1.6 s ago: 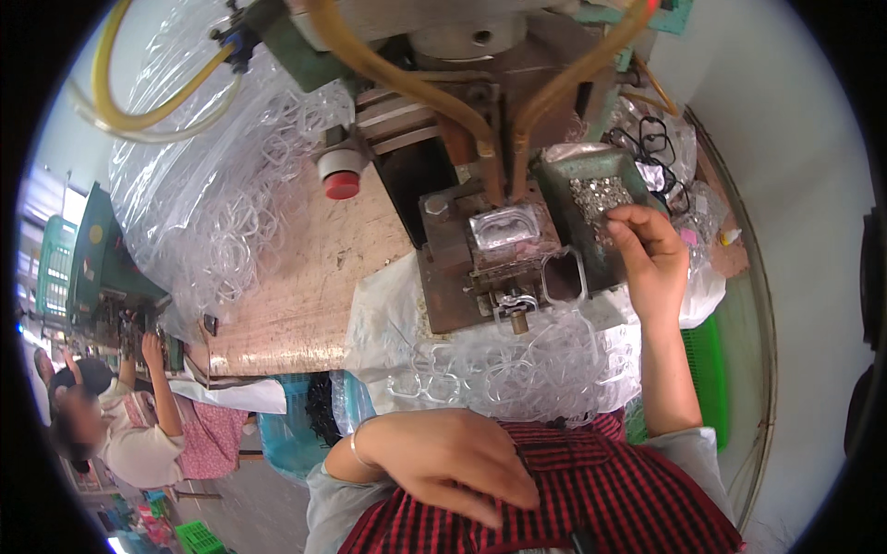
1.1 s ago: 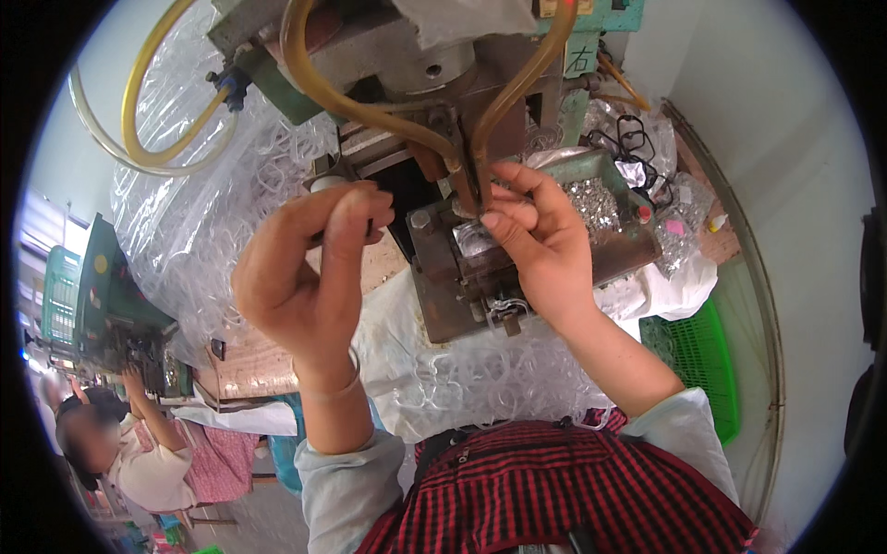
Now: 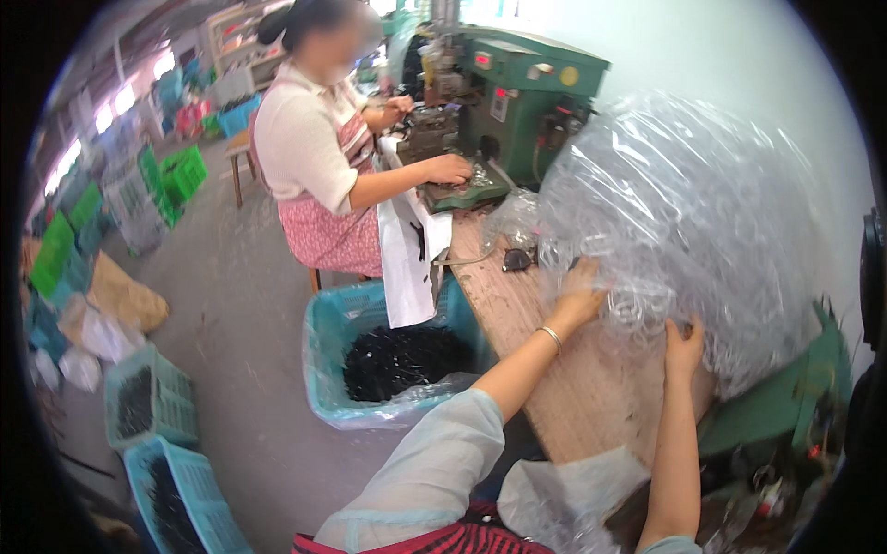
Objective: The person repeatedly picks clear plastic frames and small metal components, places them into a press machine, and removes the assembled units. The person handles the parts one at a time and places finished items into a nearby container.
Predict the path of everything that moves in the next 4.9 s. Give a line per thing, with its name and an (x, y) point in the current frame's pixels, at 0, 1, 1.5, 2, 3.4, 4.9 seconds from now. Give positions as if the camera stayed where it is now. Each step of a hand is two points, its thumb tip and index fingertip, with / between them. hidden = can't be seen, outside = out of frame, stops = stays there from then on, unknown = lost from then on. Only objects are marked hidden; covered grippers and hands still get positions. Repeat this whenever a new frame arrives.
large clear plastic bag of eyeglass frames: (679, 229) (664, 269) (672, 286) (663, 284) (733, 335) (733, 335)
left hand: (614, 288)/(602, 261) (665, 348)/(646, 304) (661, 411)/(666, 372) (600, 408)/(613, 395) (697, 349)/(703, 348) (658, 504)/(656, 504)
right hand: (672, 328)/(692, 321) (689, 353)/(698, 339) (723, 317)/(730, 318) (686, 280)/(703, 253) (628, 506)/(632, 498) outside

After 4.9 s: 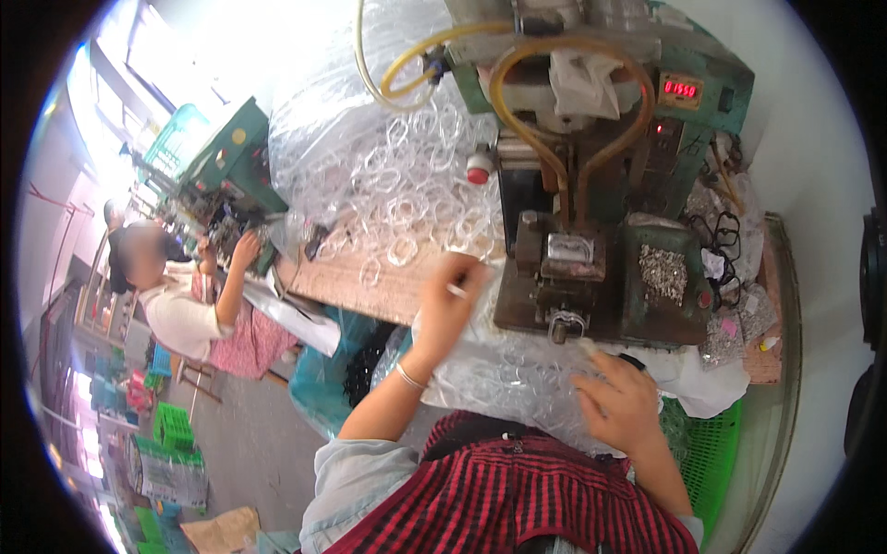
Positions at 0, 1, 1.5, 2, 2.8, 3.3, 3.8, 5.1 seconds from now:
clear plastic eyeglass frame: (464, 284) (511, 309) (568, 296) (576, 303) (567, 297) (567, 297) (567, 297) hidden
clear plastic eyeglass frame: hidden hidden hidden hidden hidden (467, 237) (472, 197) (574, 304)
left hand: (484, 274)/(482, 276) (509, 318)/(517, 314) (557, 323)/(579, 313) (564, 325)/(586, 316) (425, 131)/(420, 109) (459, 220)/(468, 218) (460, 188)/(471, 181) (420, 264)/(411, 244)
right hand: (588, 394)/(585, 383) (657, 305)/(665, 303) (676, 300)/(677, 287) (699, 293)/(700, 287) (694, 322)/(697, 315) (600, 246)/(622, 213) (582, 240)/(606, 207) (680, 312)/(684, 310)

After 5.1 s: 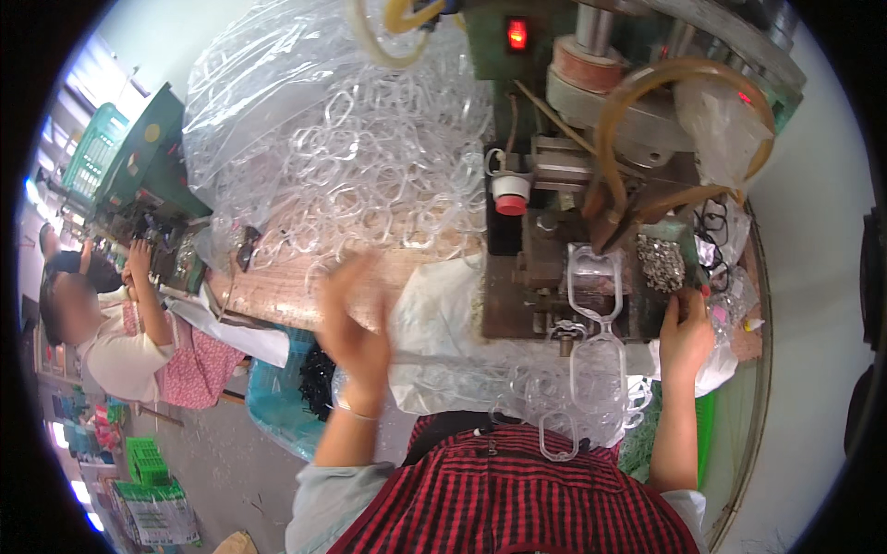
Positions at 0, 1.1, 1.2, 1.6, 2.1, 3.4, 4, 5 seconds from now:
clear plastic eyeglass frame: hidden (408, 228) (477, 350) (406, 261) (532, 308) (596, 326) (596, 326) hidden
clear plastic eyeglass frame: hidden hidden hidden hidden hidden (305, 268) (367, 226) (575, 323)
left hand: (383, 283)/(369, 261) (372, 230)/(395, 199) (509, 347)/(532, 319) (421, 279)/(435, 265) (543, 316)/(528, 310) (307, 264)/(311, 254) (364, 227)/(368, 239) (567, 344)/(601, 336)
right hand: (674, 301)/(678, 298) (683, 275)/(685, 267) (673, 257)/(673, 248) (595, 248)/(620, 211) (621, 291)/(632, 230) (663, 260)/(667, 246) (629, 251)/(639, 228) (661, 300)/(660, 284)

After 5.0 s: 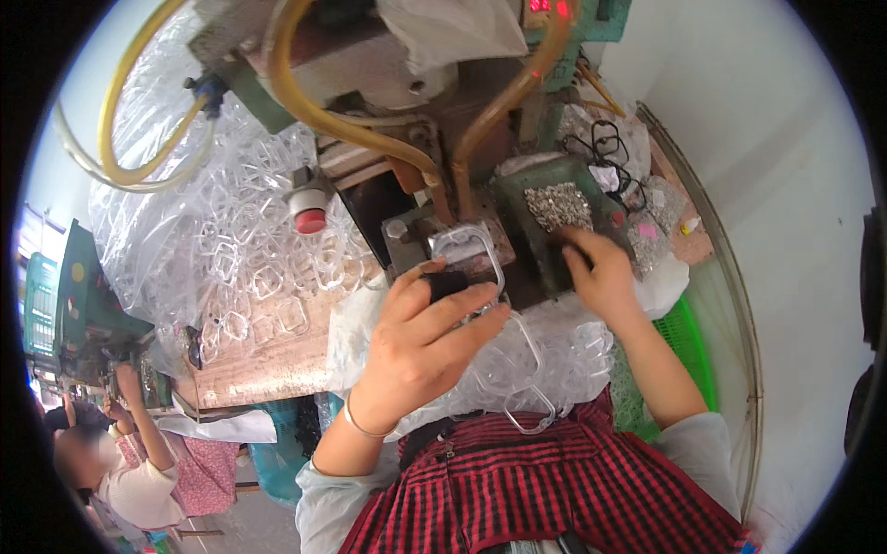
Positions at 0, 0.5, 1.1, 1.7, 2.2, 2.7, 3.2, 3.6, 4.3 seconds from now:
clear plastic eyeglass frame: hidden hidden hidden (292, 255) (341, 390) (424, 354) (489, 301) stops
left hand: (475, 331)/(501, 313) (479, 331)/(497, 313) (266, 334)/(260, 312) (267, 234)/(288, 239) (407, 401)/(446, 381) (422, 329)/(461, 318) (493, 288)/(516, 295) (495, 344)/(522, 335) (286, 343)/(281, 343)
right hand: (574, 247)/(567, 231) (557, 233)/(564, 225) (572, 233)/(571, 227) (578, 235)/(580, 228) (468, 234)/(485, 180) (512, 256)/(499, 202) (612, 197)/(608, 181) (573, 235)/(584, 229) (598, 242)/(597, 231)

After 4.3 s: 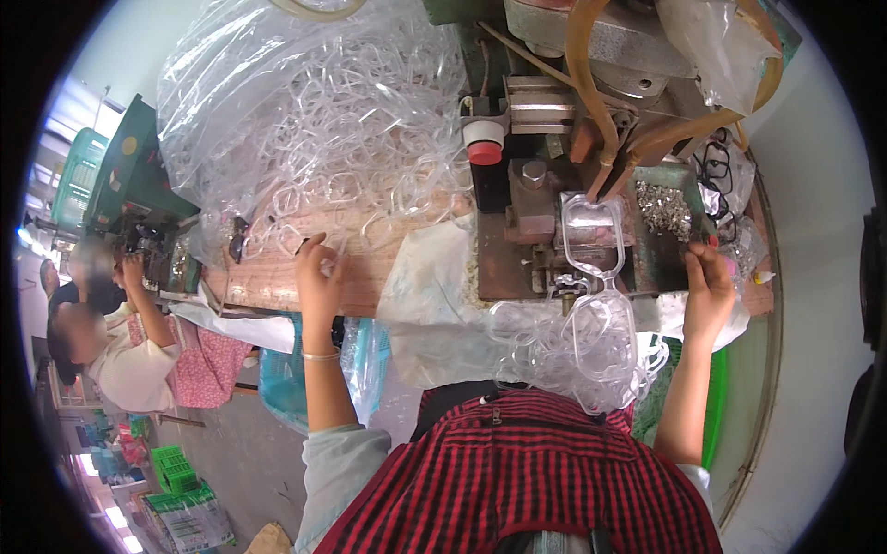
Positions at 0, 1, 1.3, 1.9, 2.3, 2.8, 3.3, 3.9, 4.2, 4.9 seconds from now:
clear plastic eyeglass frame: (312, 252) (492, 176) (488, 177) (602, 282) (591, 285) (603, 285) (603, 285) (603, 285) (603, 285) hidden
clear plastic eyeglass frame: hidden hidden hidden hidden hidden hidden (421, 175) (384, 188) (377, 163) (365, 186)
left hand: (341, 257)/(335, 256) (534, 121)/(496, 127) (530, 127)/(481, 135) (634, 352)/(619, 348) (634, 360)/(609, 357) (384, 213)/(364, 190) (366, 171)/(388, 161) (387, 117)/(447, 106) (367, 91)/(446, 92) (422, 101)/(447, 113)
right hand: (688, 258)/(690, 248) (588, 200)/(632, 146) (603, 192)/(619, 147) (668, 246)/(662, 229) (664, 251)/(668, 241) (682, 223)/(687, 213) (693, 260)/(693, 250) (590, 200)/(625, 146) (603, 198)/(629, 137) (592, 201)/(623, 152)

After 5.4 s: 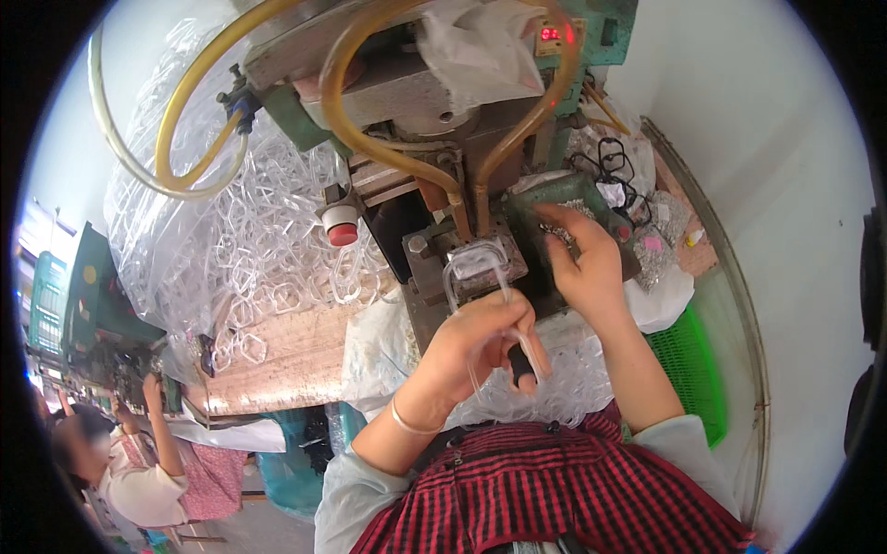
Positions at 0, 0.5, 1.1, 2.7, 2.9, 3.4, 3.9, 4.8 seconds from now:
clear plastic eyeglass frame: (492, 316) (497, 317) (532, 307) hidden hidden hidden hidden hidden
clear plastic eyeglass frame: hidden hidden hidden (366, 320) (366, 320) (366, 320) (378, 304) (325, 287)
left hand: (514, 296)/(522, 326) (520, 283)/(532, 314) (302, 290)/(294, 285) (560, 371)/(536, 364) (561, 366)/(539, 358) (551, 381)/(536, 362) (363, 316)/(378, 293) (316, 296)/(319, 278)
right hand: (554, 243)/(542, 212) (596, 241)/(598, 229) (589, 242)/(584, 229) (578, 267)/(573, 247) (590, 251)/(583, 235) (574, 257)/(579, 248) (584, 230)/(578, 222) (489, 239)/(490, 193)

